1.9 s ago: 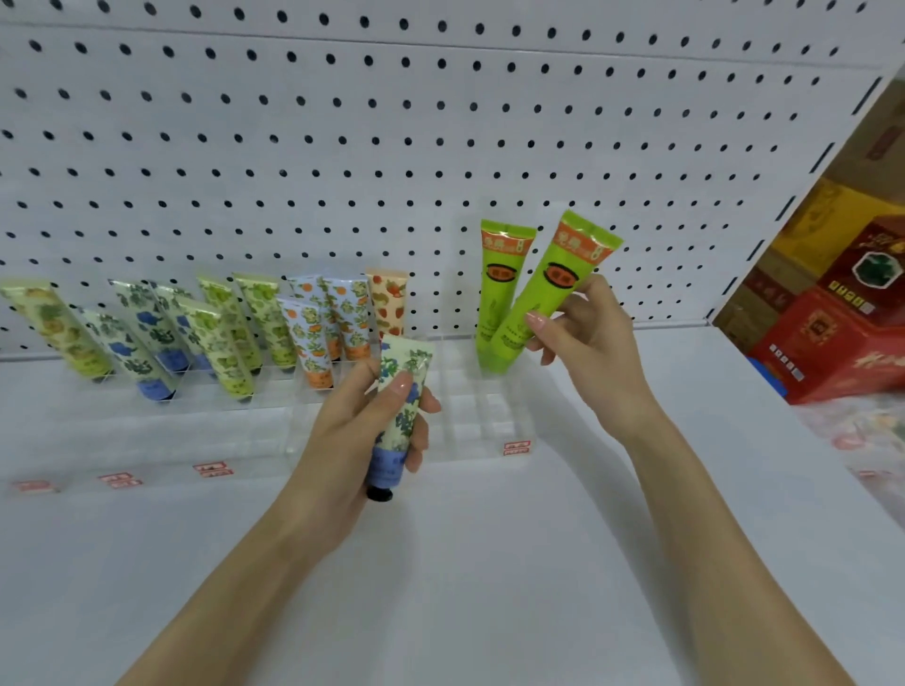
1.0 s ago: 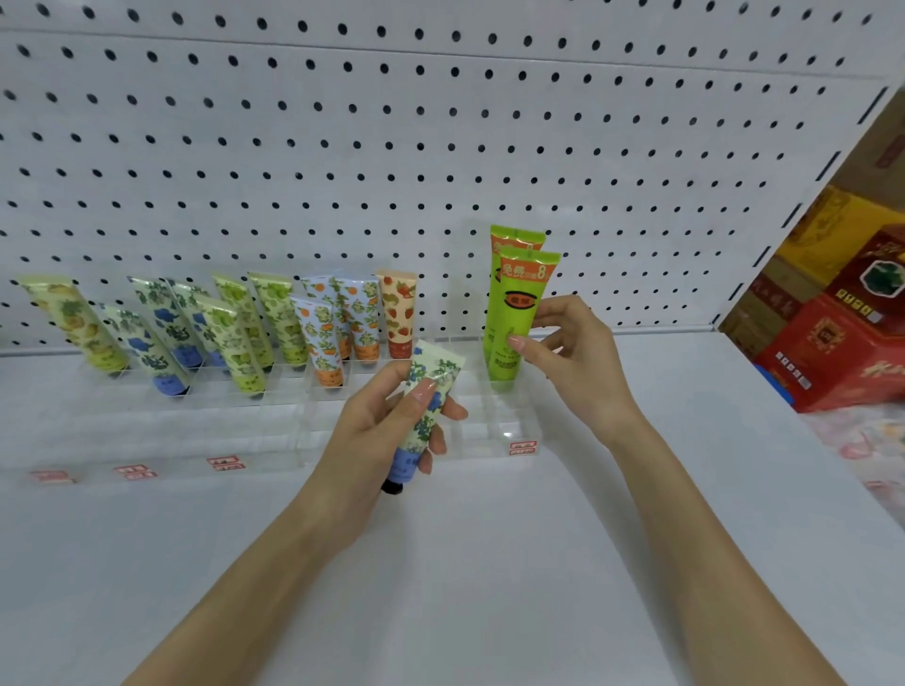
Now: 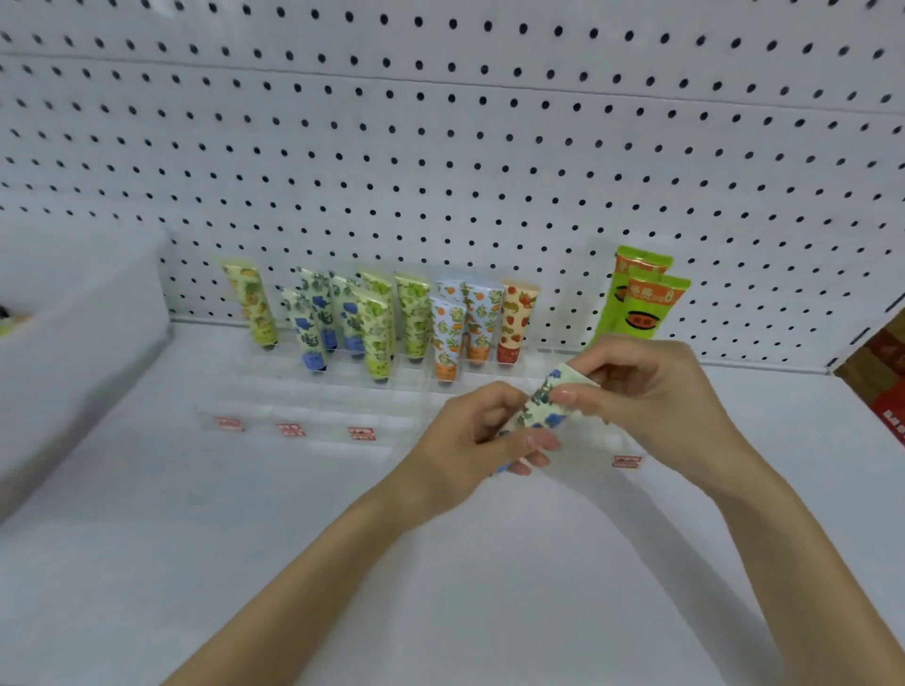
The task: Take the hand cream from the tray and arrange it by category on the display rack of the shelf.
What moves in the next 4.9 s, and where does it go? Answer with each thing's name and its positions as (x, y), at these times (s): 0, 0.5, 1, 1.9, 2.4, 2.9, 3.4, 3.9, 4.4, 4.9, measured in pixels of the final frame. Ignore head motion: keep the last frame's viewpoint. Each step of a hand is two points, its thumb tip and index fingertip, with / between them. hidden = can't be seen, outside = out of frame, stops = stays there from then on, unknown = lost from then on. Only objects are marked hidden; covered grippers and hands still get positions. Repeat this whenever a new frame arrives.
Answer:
blueberry-print hand cream tube: (539, 410) (300, 365) (327, 327) (344, 329) stops
left hand: (542, 438)/(540, 422) (268, 402)/(292, 388) (268, 414)/(296, 393) (266, 409)/(296, 397) (261, 417)/(283, 396) outside outside outside outside outside
right hand: (556, 394)/(556, 389) (297, 348)/(316, 342) (325, 298)/(345, 284) (336, 308)/(357, 295) (312, 308)/(323, 265) outside outside outside outside outside

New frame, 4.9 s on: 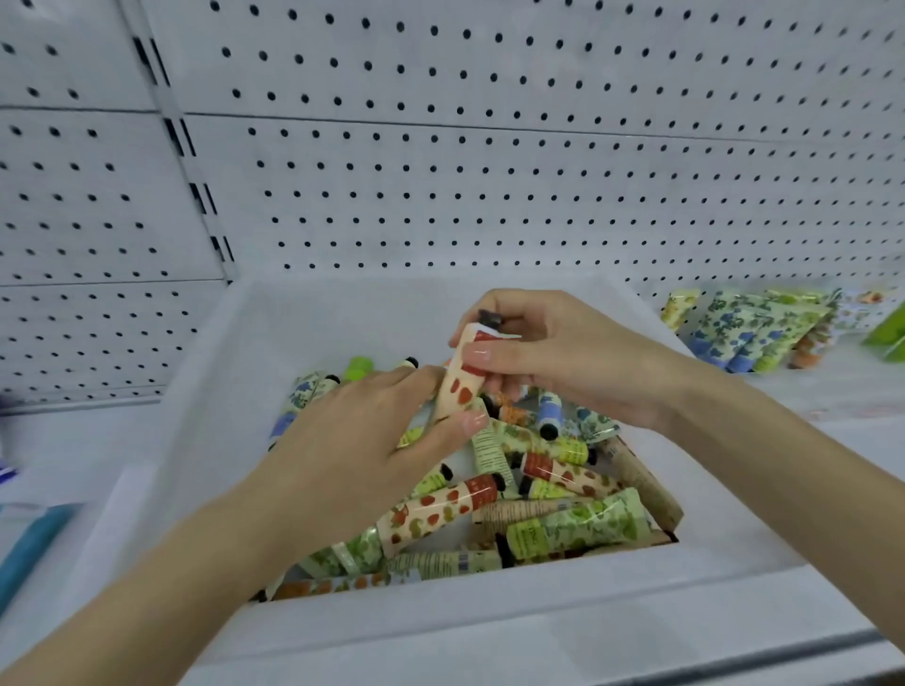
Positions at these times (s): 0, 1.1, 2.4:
strawberry-print hand cream tube: (462, 376) (380, 400) (382, 402)
pale green hand cream tube: (491, 453) (487, 447) (430, 395)
left hand: (482, 413)/(470, 398) (416, 374)/(417, 378) (414, 337)/(437, 389)
right hand: (460, 351)/(451, 353) (450, 421)/(459, 390) (467, 335)/(454, 324)

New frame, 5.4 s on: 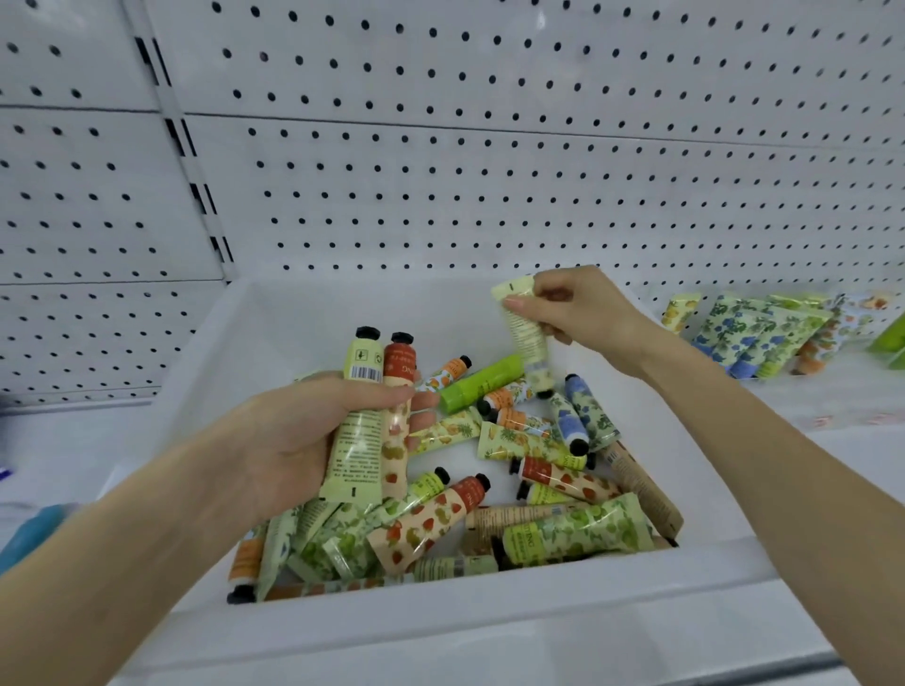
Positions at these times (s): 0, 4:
pale green hand cream tube: (359, 421) (371, 328)
yellow pineapple-print hand cream tube: (526, 334) (407, 332)
orange-print light blue hand cream tube: (527, 423) (451, 331)
yellow pineapple-print hand cream tube: (533, 448) (548, 330)
left hand: (434, 394)/(438, 394) (489, 325)/(437, 316)
right hand: (506, 301)/(537, 322) (549, 296)/(559, 293)

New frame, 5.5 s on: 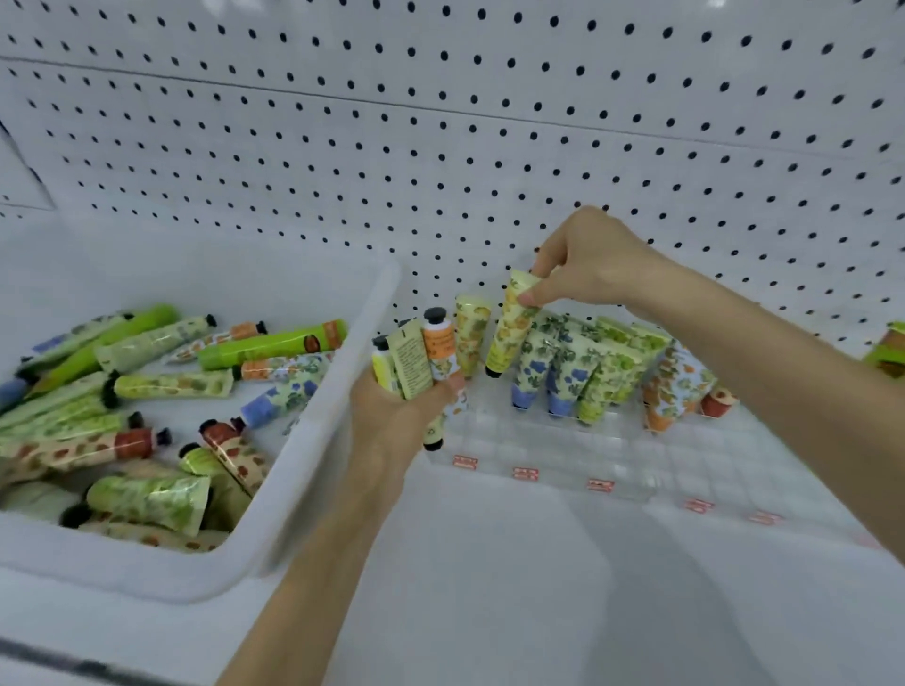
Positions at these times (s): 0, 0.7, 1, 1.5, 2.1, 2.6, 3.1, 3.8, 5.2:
pale green hand cream tube: (385, 371) (386, 365) (386, 367) (378, 376) (377, 375) (376, 378) (376, 387) (401, 440) (629, 532)
yellow pineapple-print hand cream tube: (416, 379) (413, 376) (412, 377) (403, 382) (402, 380) (402, 383) (400, 384) (409, 394) (653, 516)
orange-print light blue hand cream tube: (444, 359) (444, 359) (441, 363) (433, 367) (432, 366) (432, 370) (431, 368) (447, 385) (741, 394)
yellow pineapple-print hand cream tube: (512, 322) (509, 323) (504, 332) (504, 340) stops
left hand: (466, 378)/(435, 352) (455, 377)/(428, 341) (452, 381)/(431, 347) (446, 382)/(426, 357) (444, 381)/(427, 356) (444, 383)/(426, 358) (446, 383)/(428, 360) (465, 391)/(465, 373) (710, 525)/(688, 503)
right hand: (510, 302)/(534, 294) (503, 301)/(521, 292) (497, 307)/(515, 299) (497, 309)/(511, 306) (497, 306)/(509, 302) (513, 286)/(530, 289) (529, 332)/(544, 332) (456, 431)/(477, 443) (751, 384)/(760, 371)

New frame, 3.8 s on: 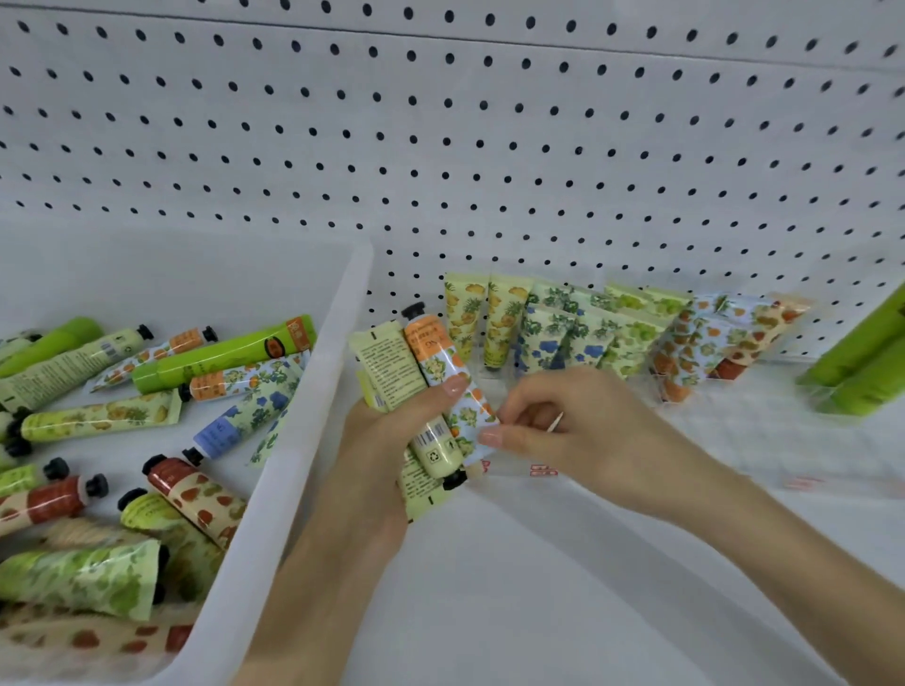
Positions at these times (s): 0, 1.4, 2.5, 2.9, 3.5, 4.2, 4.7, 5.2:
strawberry-print hand cream tube: hidden (738, 522) (742, 514) (747, 502) (812, 518) outside (841, 321) (821, 338)
pale green hand cream tube: (404, 460) (676, 524) (683, 530) (687, 542) (688, 552) (762, 514) (782, 521) (785, 518)
yellow pineapple-print hand cream tube: (407, 400) (700, 502) (704, 495) (694, 489) (696, 498) (794, 498) (825, 518) (827, 515)
orange-print light blue hand cream tube: (450, 382) (776, 353) (755, 365) stops
left hand: (475, 388)/(475, 367) (771, 507)/(730, 480) (758, 486)/(735, 461) (769, 478)/(746, 454) (775, 493)/(736, 454) (853, 488)/(810, 460) (850, 508)/(840, 478) (854, 508)/(842, 475)
right hand: (469, 438)/(494, 448) (782, 340)/(792, 325) (780, 353)/(804, 345) (781, 533)/(761, 556) (830, 537)/(801, 536) outside (830, 309)/(837, 278) (812, 321)/(832, 295)

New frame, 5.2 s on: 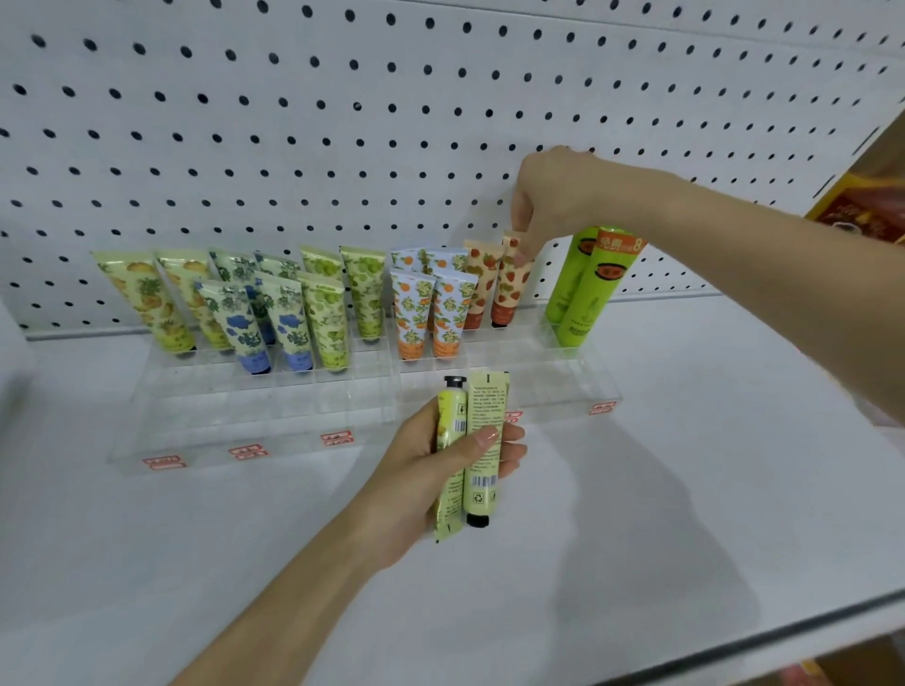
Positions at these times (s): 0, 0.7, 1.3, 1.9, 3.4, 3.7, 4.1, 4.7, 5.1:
pale green hand cream tube: (450, 455) (438, 452) (413, 459) (263, 561) (15, 557) (40, 538) (37, 542) (15, 548) (19, 550)
yellow pineapple-print hand cream tube: (484, 446) (474, 437) (446, 446) (332, 515) (138, 332) (137, 338) (137, 339) (139, 337) (129, 338)
left hand: (494, 436)/(506, 406) (487, 427)/(498, 397) (473, 428)/(478, 409) (331, 515)/(367, 496) outside/(45, 467) outside/(26, 459) outside/(13, 470) outside/(6, 475) outside/(6, 489)
right hand: (510, 265)/(522, 238) (509, 267)/(520, 240) (430, 366)/(446, 376) (325, 445)/(313, 431) (120, 306)/(143, 289) (110, 312)/(130, 275) (113, 313)/(128, 289) (115, 306)/(135, 279) (106, 304)/(121, 275)

